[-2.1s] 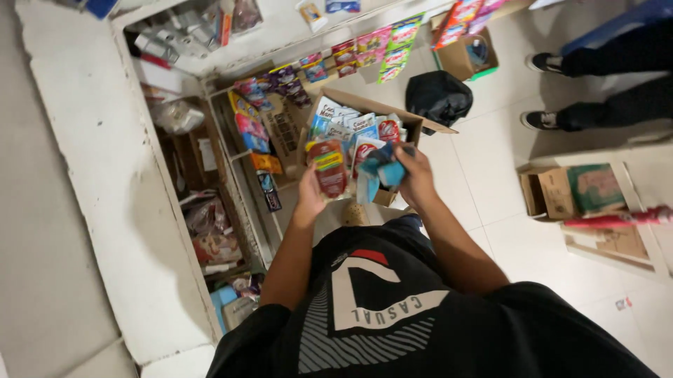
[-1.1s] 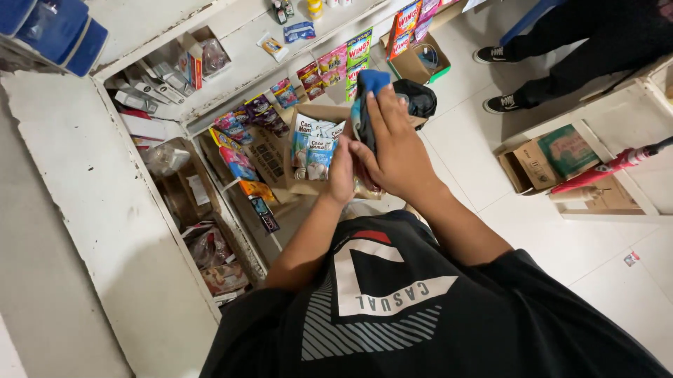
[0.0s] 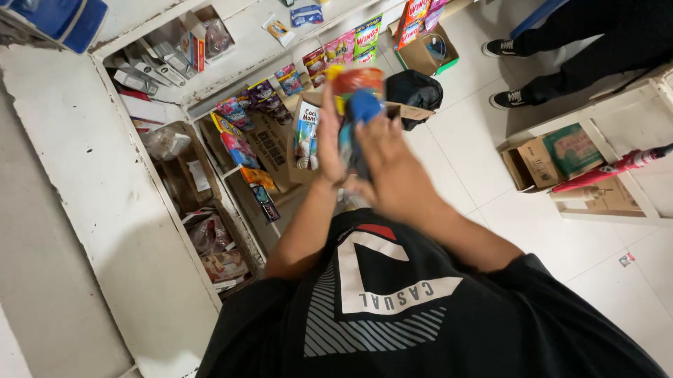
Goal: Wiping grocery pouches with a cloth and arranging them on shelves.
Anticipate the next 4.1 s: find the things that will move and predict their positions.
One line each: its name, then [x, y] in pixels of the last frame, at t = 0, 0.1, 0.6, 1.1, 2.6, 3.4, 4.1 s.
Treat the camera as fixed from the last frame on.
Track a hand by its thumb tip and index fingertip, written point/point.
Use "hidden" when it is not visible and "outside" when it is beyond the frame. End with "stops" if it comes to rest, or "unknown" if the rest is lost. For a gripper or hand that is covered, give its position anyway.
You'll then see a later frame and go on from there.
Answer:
blue and gray cloth: [360, 128] [356, 135] [357, 134] [361, 128] [366, 108] [356, 130] [344, 136]
left hand: [328, 115]/[337, 75] [330, 135]/[325, 86] [328, 110]/[339, 80] [342, 115]/[344, 94] [340, 112]/[345, 101] [327, 108]/[329, 79] [320, 99]/[345, 91]
right hand: [345, 186]/[362, 121] [343, 194]/[357, 128] [345, 189]/[362, 125] [348, 181]/[363, 120] [350, 154]/[362, 99] [351, 171]/[355, 119] [346, 188]/[338, 135]

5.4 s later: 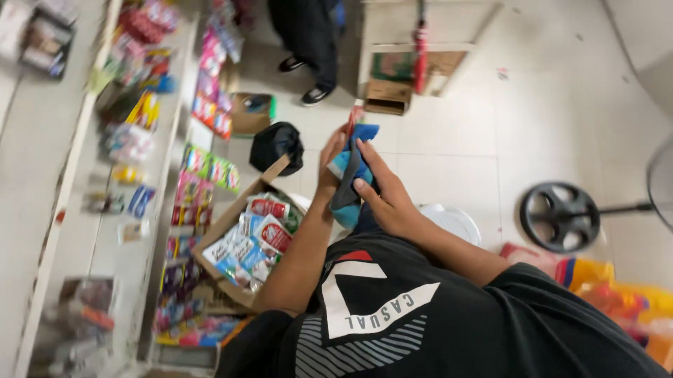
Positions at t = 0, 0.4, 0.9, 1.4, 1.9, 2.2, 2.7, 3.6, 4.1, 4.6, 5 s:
red Mafran ketchup pouch: [353, 124] [391, 121] [402, 122] [261, 154] [221, 209] [233, 181] [222, 198] [200, 226] [219, 230] [205, 234] [193, 253]
blue and gray cloth: [352, 173] [384, 163] [368, 155] [266, 203] [248, 247] [242, 238] [247, 256] [215, 222] [213, 193] [226, 212] [248, 245]
left hand: [341, 138]/[349, 126] [362, 129]/[399, 123] [349, 127]/[380, 120] [245, 176]/[254, 153] [203, 238]/[207, 214] [212, 226]/[226, 196] [207, 242]/[202, 216] [198, 246]/[202, 221] [193, 229]/[189, 220] [191, 238]/[190, 232] [172, 269]/[172, 262]
right hand: [357, 184]/[357, 141] [380, 171]/[401, 132] [352, 166]/[368, 121] [272, 215]/[249, 179] [270, 261]/[232, 243] [255, 255]/[205, 223] [267, 266]/[216, 242] [210, 207]/[197, 200] [203, 187]/[204, 183] [223, 207]/[225, 198] [253, 250]/[237, 241]

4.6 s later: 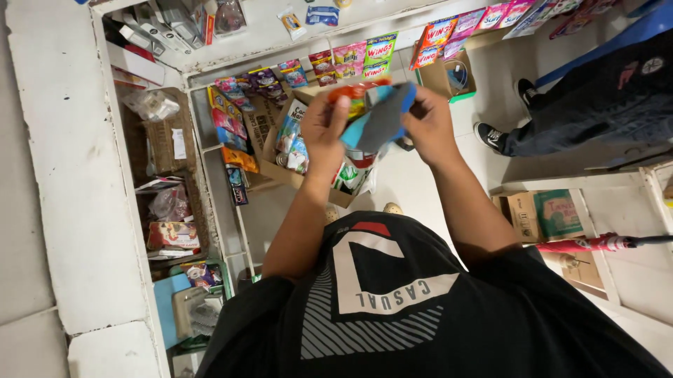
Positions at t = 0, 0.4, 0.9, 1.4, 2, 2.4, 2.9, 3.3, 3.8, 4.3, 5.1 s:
red Mafran ketchup pouch: [355, 110] [330, 106] [298, 111] [287, 172] [291, 214] [250, 260] outside outside outside outside hidden
blue and gray cloth: [379, 118] [352, 152] [327, 162] [308, 206] hidden hidden hidden hidden hidden hidden [318, 175]
left hand: [348, 100]/[352, 95] [310, 95]/[314, 90] [293, 117]/[279, 90] [275, 170]/[282, 167] [278, 217]/[259, 219] [285, 332]/[225, 318] outside outside outside outside [311, 181]/[303, 165]
right hand: [383, 113]/[391, 111] [349, 159]/[352, 140] [334, 167]/[324, 141] [325, 204]/[306, 177] [337, 189]/[332, 171] [274, 280]/[250, 257] outside outside outside outside [335, 198]/[335, 187]

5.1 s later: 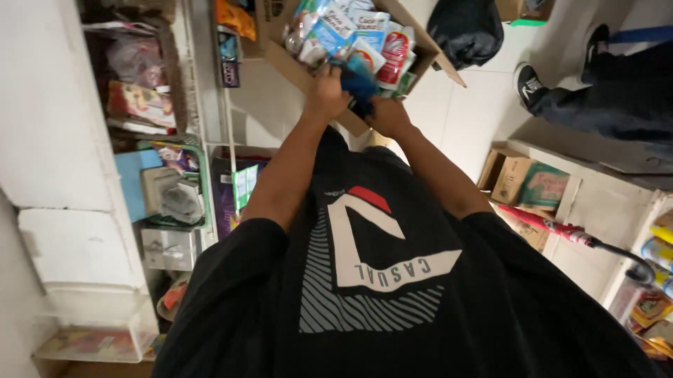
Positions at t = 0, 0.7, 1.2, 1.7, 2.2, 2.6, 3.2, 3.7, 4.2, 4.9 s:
blue and gray cloth: [357, 84] [361, 100] [417, 120] [468, 65] [376, 117] [375, 144] [382, 120] [380, 168] [454, 103] [405, 131]
white and red Silver Swan soy sauce pouch: [365, 58] [335, 52] [337, 60] [313, 72] [369, 94] [391, 86] [390, 69] [417, 98] [424, 180] [426, 113]
left hand: [347, 90]/[342, 67] [342, 83]/[326, 55] [336, 79]/[328, 50] [312, 83]/[297, 33] [353, 119]/[397, 58] [359, 73]/[401, 50] [345, 38]/[395, 42] [377, 69]/[419, 69] [395, 93]/[442, 94] [389, 70]/[428, 68]
right hand: [370, 117]/[373, 104] [364, 115]/[369, 98] [417, 124]/[423, 116] [492, 96]/[508, 54] [343, 196]/[352, 133] [349, 194]/[374, 113] [376, 165]/[378, 118] [395, 157]/[402, 114] [459, 119]/[470, 76] [403, 148]/[415, 119]

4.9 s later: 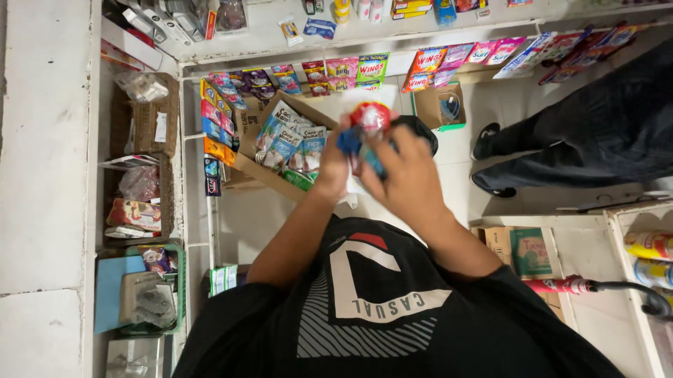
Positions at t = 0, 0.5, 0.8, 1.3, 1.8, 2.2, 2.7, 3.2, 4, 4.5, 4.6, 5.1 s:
blue and gray cloth: [360, 149] [362, 147] [376, 125] [373, 131] [363, 130] [368, 113] [373, 115] [373, 101] [359, 124] [365, 115] [362, 107] [347, 142]
white and red Silver Swan soy sauce pouch: [367, 126] [367, 117] [378, 154] [379, 156] [376, 120] [372, 141] [373, 146] [381, 148] [350, 114] [349, 120] [358, 133] [360, 118]
left hand: [342, 118]/[370, 115] [339, 111]/[365, 102] [355, 96]/[372, 104] [356, 106]/[386, 111] [340, 104]/[368, 100] [354, 109]/[370, 101] [356, 100]/[374, 114] [355, 111]/[381, 111] [312, 96]/[349, 97] [304, 89]/[347, 86] [328, 99]/[366, 94] [319, 100]/[355, 106]
right hand: [361, 162]/[364, 139] [364, 161]/[368, 140] [380, 132]/[382, 108] [376, 137]/[380, 113] [369, 147]/[370, 120] [374, 126]/[381, 101] [376, 128]/[381, 105] [384, 118]/[388, 83] [369, 137]/[373, 111] [376, 126]/[380, 100] [370, 121]/[373, 93] [351, 156]/[351, 128]

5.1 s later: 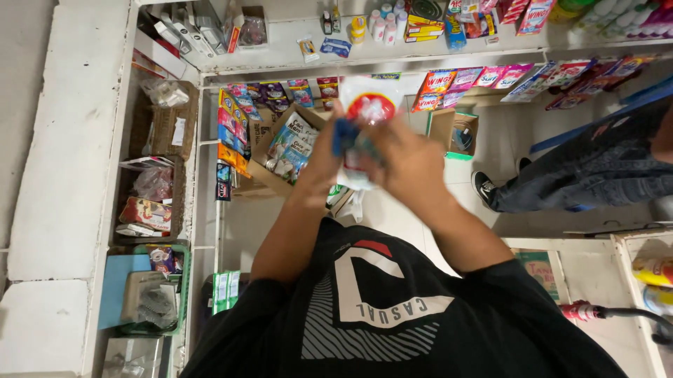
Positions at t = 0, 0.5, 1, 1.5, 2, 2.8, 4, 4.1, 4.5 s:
blue and gray cloth: [355, 142] [361, 139] [359, 159] [379, 170] [376, 140] [363, 156] [399, 112] [384, 132] [391, 117]
white and red Silver Swan soy sauce pouch: [368, 121] [376, 124] [376, 128] [349, 124] [346, 108] [354, 119] [387, 148] [383, 125] [385, 143]
left hand: [329, 103]/[364, 109] [343, 111]/[378, 115] [341, 109]/[371, 113] [330, 108]/[340, 104] [355, 106]/[334, 77] [330, 106]/[363, 101] [366, 129]/[393, 121] [353, 118]/[384, 122] [356, 127]/[378, 130]
right hand: [359, 155]/[359, 128] [366, 154]/[365, 131] [368, 173]/[369, 152] [372, 161]/[364, 130] [356, 159]/[369, 126] [371, 152]/[373, 136] [400, 124]/[400, 98] [382, 146]/[378, 125] [387, 129]/[388, 111]

